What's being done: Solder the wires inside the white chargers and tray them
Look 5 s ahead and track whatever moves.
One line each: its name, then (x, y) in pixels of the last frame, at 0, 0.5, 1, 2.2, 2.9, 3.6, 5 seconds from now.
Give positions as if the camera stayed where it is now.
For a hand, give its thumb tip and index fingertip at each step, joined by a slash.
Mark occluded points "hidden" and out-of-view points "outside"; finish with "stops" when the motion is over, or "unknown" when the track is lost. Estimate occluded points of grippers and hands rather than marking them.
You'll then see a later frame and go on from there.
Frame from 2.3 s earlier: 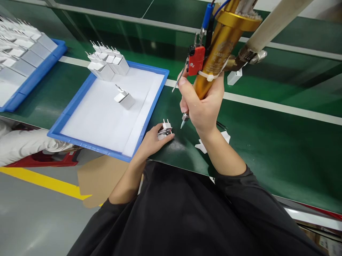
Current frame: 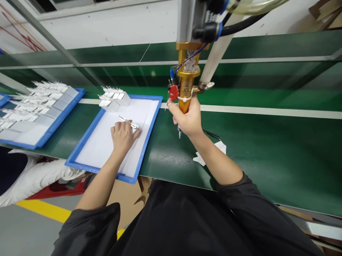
gold dispensing gun with red switch: (185, 89) (185, 84) (189, 80) (176, 103) stops
white charger: hidden hidden (179, 109) (164, 152) (164, 152) (164, 152) (172, 152)
right hand: (168, 102)/(174, 99) (169, 97)/(176, 99) (174, 93)/(180, 94) (150, 129)/(160, 117) (156, 128)/(160, 122) (148, 132)/(157, 121) (150, 132)/(159, 128)

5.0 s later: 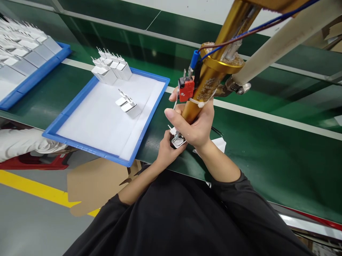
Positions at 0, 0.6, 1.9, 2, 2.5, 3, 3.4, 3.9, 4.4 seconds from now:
gold dispensing gun with red switch: (207, 84) (220, 69) (217, 70) (216, 74) (218, 74) (218, 72) (217, 74) stops
white charger: (131, 108) (131, 108) (131, 108) (131, 108) (129, 108) (113, 111) (108, 102) (131, 71) (129, 71)
white charger: (123, 102) (123, 102) (123, 102) (123, 102) (112, 105) (99, 110) (94, 101) (121, 66) (120, 67)
white charger: (178, 140) (166, 138) (170, 137) (165, 135) (135, 113) (126, 111) (119, 102) (139, 75) (138, 75)
left hand: (185, 143)/(178, 135) (169, 145)/(167, 135) (172, 144)/(169, 131) (166, 138)/(162, 125) (142, 118)/(123, 87) (96, 101)/(113, 92) (96, 91)/(98, 80) (145, 81)/(125, 57) (143, 85)/(118, 62)
right hand: (168, 111)/(176, 110) (190, 88)/(196, 72) (186, 85)/(196, 79) (187, 88)/(196, 80) (185, 89)/(197, 87) (185, 89)/(196, 91) (186, 89)/(196, 87) stops

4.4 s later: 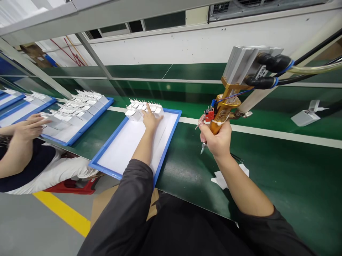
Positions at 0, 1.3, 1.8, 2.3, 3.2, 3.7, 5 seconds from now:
gold dispensing gun with red switch: (222, 114) (226, 93) (270, 107) (262, 109) (218, 109) (216, 124) (213, 123)
white charger: (305, 117) (305, 117) (305, 117) (241, 105) (187, 165) stops
left hand: (162, 117)/(146, 104) (218, 106)/(215, 105) unknown
right hand: (199, 123)/(205, 121) (212, 108)/(213, 109) (257, 123)/(269, 131) (248, 124)/(259, 135) (196, 123)/(199, 121) (181, 142)/(192, 133) (189, 140)/(196, 129)

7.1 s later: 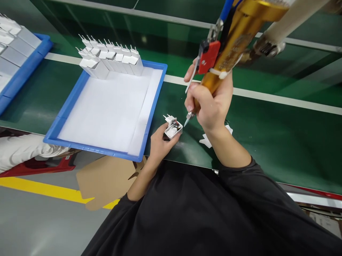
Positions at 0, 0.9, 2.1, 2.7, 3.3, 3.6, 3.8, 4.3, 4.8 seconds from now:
gold dispensing gun with red switch: (232, 46) (297, 77) (302, 93) (302, 93) (302, 92) (299, 94) (297, 94) (283, 103) (283, 101)
white charger: (173, 129) (185, 134) (183, 127) (181, 128) (181, 130) (181, 129) (170, 126) (135, 95) hidden
left hand: (179, 134)/(173, 124) (190, 143)/(187, 131) (180, 132)/(182, 116) (182, 131)/(179, 126) (180, 132)/(175, 126) (182, 132)/(174, 122) (162, 114)/(170, 118) (139, 93)/(131, 87) (106, 71)/(87, 51)
right hand: (194, 80)/(197, 69) (285, 86)/(302, 75) (272, 110)/(290, 102) (269, 111)/(288, 102) (268, 111)/(287, 103) (267, 111)/(285, 103) (266, 113)/(284, 105) (255, 118)/(277, 108) (252, 116)/(274, 105)

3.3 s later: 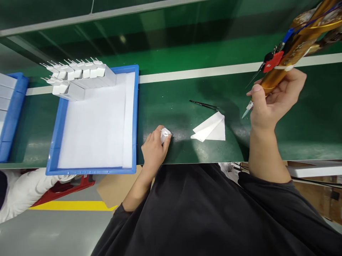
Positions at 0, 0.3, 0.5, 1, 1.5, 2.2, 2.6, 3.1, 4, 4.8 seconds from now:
gold dispensing gun with red switch: (291, 57) (288, 60) (287, 60) (274, 75) (273, 72) (269, 57) (258, 45) (253, 46) (238, 87) (240, 88)
white charger: (165, 135) (164, 135) (145, 139) (107, 112) hidden hidden (71, 82) hidden hidden hidden
folded white paper wipe: (211, 128) (211, 128) (211, 128) (211, 128) (211, 128) (211, 128) (211, 128) (213, 125) (215, 127) (223, 119)
left hand: (168, 135)/(163, 129) (169, 135)/(160, 125) (137, 127)/(152, 125) (114, 108)/(106, 103) (79, 92)/(52, 78) (86, 79)/(34, 56) (161, 142)/(160, 119) (216, 116)/(219, 103) (222, 120)/(216, 121) (230, 115)/(225, 116)
right hand: (256, 90)/(276, 74) (254, 90)/(274, 75) (254, 93)/(274, 77) (245, 100)/(268, 82) (241, 99)/(265, 79) (247, 88)/(255, 73) (241, 94)/(228, 89) (240, 95)/(222, 91) (237, 94)/(223, 95) (239, 92)/(225, 96)

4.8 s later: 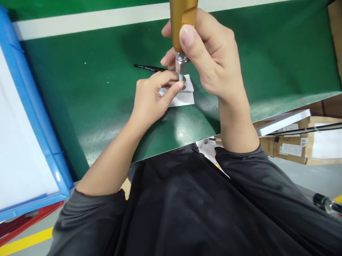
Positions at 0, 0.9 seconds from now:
gold dispensing gun with red switch: (183, 18) outside
left hand: (186, 84)/(182, 88) (169, 82)/(165, 89)
right hand: (183, 28)/(166, 44) (187, 20)/(169, 34)

